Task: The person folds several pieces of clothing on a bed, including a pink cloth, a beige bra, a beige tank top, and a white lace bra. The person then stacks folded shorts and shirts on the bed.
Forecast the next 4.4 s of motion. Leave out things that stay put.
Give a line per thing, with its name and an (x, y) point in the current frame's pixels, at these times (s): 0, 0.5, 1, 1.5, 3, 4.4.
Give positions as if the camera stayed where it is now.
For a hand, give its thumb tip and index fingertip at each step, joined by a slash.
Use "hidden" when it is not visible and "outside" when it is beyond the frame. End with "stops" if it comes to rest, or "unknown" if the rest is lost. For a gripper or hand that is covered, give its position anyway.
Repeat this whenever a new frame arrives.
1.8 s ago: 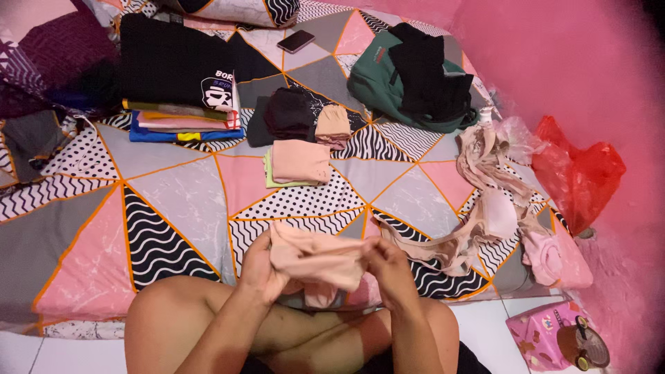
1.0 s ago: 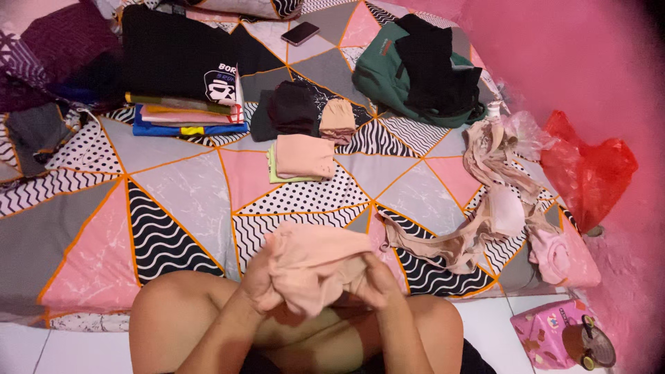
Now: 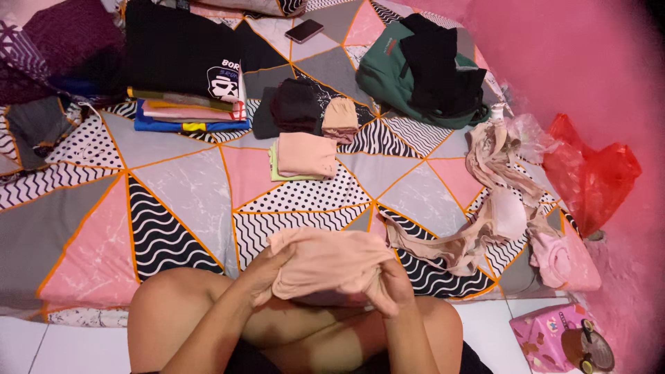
peach tank top: (330, 265) (301, 269) (332, 267) (315, 284) (321, 232) (314, 204)
left hand: (295, 244)/(307, 240) (255, 210)/(279, 210) (303, 270)/(302, 255) (294, 274)/(309, 248) (218, 180)/(222, 174) (210, 131)/(206, 125)
right hand: (376, 250)/(356, 238) (340, 311)/(333, 300) (366, 264)/(357, 251) (359, 313)/(352, 294) (417, 244)/(415, 239) (460, 181)/(463, 178)

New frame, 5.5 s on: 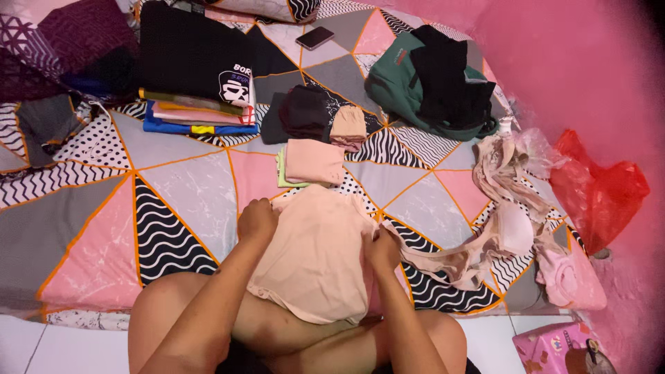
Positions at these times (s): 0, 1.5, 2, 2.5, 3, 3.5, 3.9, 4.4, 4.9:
peach tank top: (315, 252) (321, 240) (321, 251) (322, 246) (321, 248) (321, 244) (324, 242) (323, 243) (309, 241)
left hand: (279, 209)/(267, 210) (253, 252)/(248, 251) (256, 275)/(250, 266) (300, 216)/(302, 208) (302, 212)/(301, 210) (304, 203)/(302, 200) (299, 203)/(297, 190) (360, 300)/(364, 284) (352, 270)/(355, 258)
right hand: (364, 234)/(374, 238) (382, 273)/(381, 269) (383, 282)/(386, 283) (312, 206)/(318, 206) (331, 211)/(330, 210) (331, 203)/(330, 201) (316, 212)/(317, 201) (372, 258)/(390, 255) (368, 236)/(367, 239)

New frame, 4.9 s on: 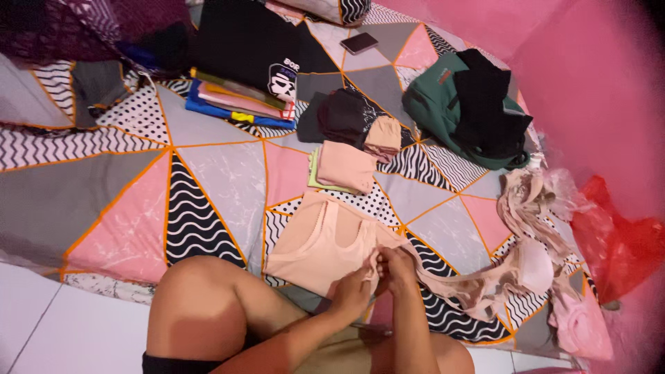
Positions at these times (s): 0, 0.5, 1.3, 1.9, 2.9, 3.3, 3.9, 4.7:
peach tank top: (324, 244) (314, 240) (314, 233) (323, 248) (339, 256) (351, 190) (353, 149) (336, 158)
left hand: (365, 280)/(369, 269) (296, 260)/(287, 249) (308, 252)/(290, 224) (316, 218)/(312, 217) (323, 242)/(305, 238) (334, 177)/(320, 173) (339, 138)/(326, 134) (340, 161)/(332, 141)
right hand: (382, 248)/(382, 251) (319, 209)/(318, 194) (325, 230)/(335, 209) (353, 234)/(351, 232) (356, 256)/(371, 261) (374, 191)/(378, 189) (366, 153)/(378, 152) (344, 161)/(350, 150)

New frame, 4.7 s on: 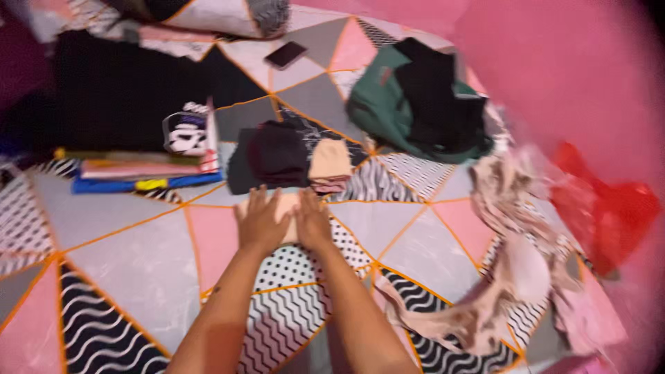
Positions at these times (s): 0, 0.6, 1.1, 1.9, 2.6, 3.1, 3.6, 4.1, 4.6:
light pink underwear: (577, 327) (577, 327) (561, 289) (551, 222) (400, 280) (333, 309) (352, 336) (311, 340) (341, 331)
beige bra with pale pink cups: (509, 283) (509, 283) (509, 283) (499, 279) (487, 310) stops
beige lace bra: (504, 195) (504, 195) (504, 195) (529, 200) (543, 272) stops
left hand: (290, 214)/(275, 190) (411, 281)/(413, 248) (507, 311)/(519, 277) (481, 281)/(478, 272) (391, 285)/(395, 273) (288, 300)/(295, 293) (326, 355)/(332, 340) (260, 313)/(270, 299) (284, 321)/(283, 288)
right hand: (296, 208)/(302, 191) (457, 256)/(460, 251) (559, 297)/(574, 283) (535, 229)/(537, 226) (420, 317)/(427, 286) (382, 294)/(370, 295) (347, 355)/(343, 328) (397, 328)/(406, 328) (423, 326)/(429, 320)

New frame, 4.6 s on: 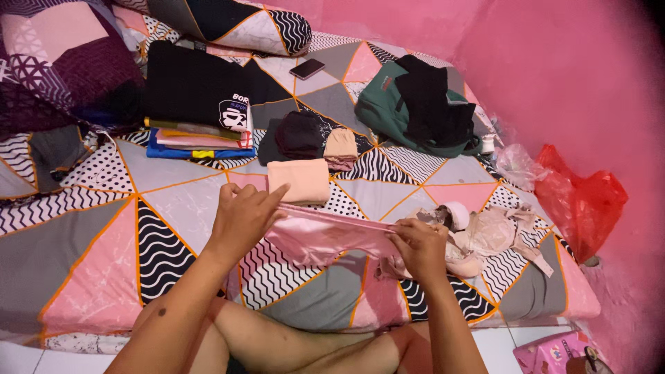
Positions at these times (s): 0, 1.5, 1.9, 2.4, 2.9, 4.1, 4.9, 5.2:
light pink underwear: (324, 235) (313, 269) (328, 271) (331, 290) (328, 263) (341, 139) stops
beige bra with pale pink cups: (452, 237) (452, 237) (452, 237) (452, 237) (452, 237) (452, 237) (438, 219) (436, 159)
left hand: (284, 214)/(284, 191) (317, 287)/(317, 279) (320, 258)/(316, 256) (330, 283)/(329, 275) (332, 251)/(339, 244) (329, 139)/(331, 136) (389, 214)/(388, 194) (400, 170)/(385, 134)
right hand: (384, 236)/(389, 232) (351, 283)/(354, 279) (330, 275)/(334, 272) (344, 289)/(339, 273) (348, 252)/(351, 241) (342, 142)/(350, 133) (466, 187)/(467, 175) (458, 158)/(459, 140)

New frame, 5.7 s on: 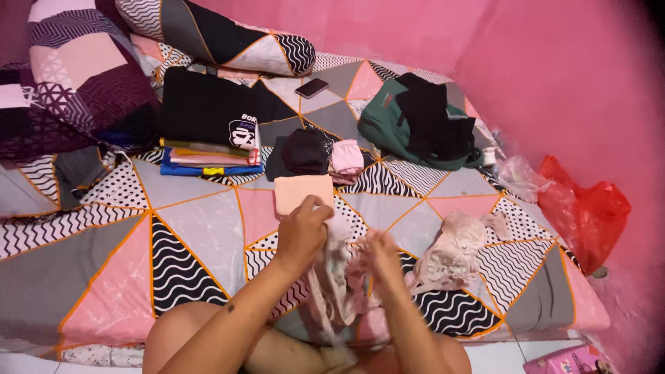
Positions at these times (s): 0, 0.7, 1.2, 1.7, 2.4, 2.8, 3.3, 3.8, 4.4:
beige bra with pale pink cups: (335, 265) (314, 290) (339, 297) (333, 265) (333, 270) (326, 271) (326, 289) stops
left hand: (320, 221)/(331, 215) (290, 246)/(300, 241) (338, 265)/(344, 263) (322, 244)/(328, 238) (319, 251)/(322, 242) (294, 245)/(300, 241) (299, 249)/(312, 250) (303, 272)/(296, 249) (298, 275)/(308, 262)
right hand: (366, 235)/(364, 238) (347, 274)/(343, 269) (367, 230)/(368, 231) (333, 279)/(360, 254) (367, 257)/(368, 257) (373, 257)/(368, 258) (352, 291)/(346, 268) (361, 278)/(353, 270) (323, 304)/(322, 297)

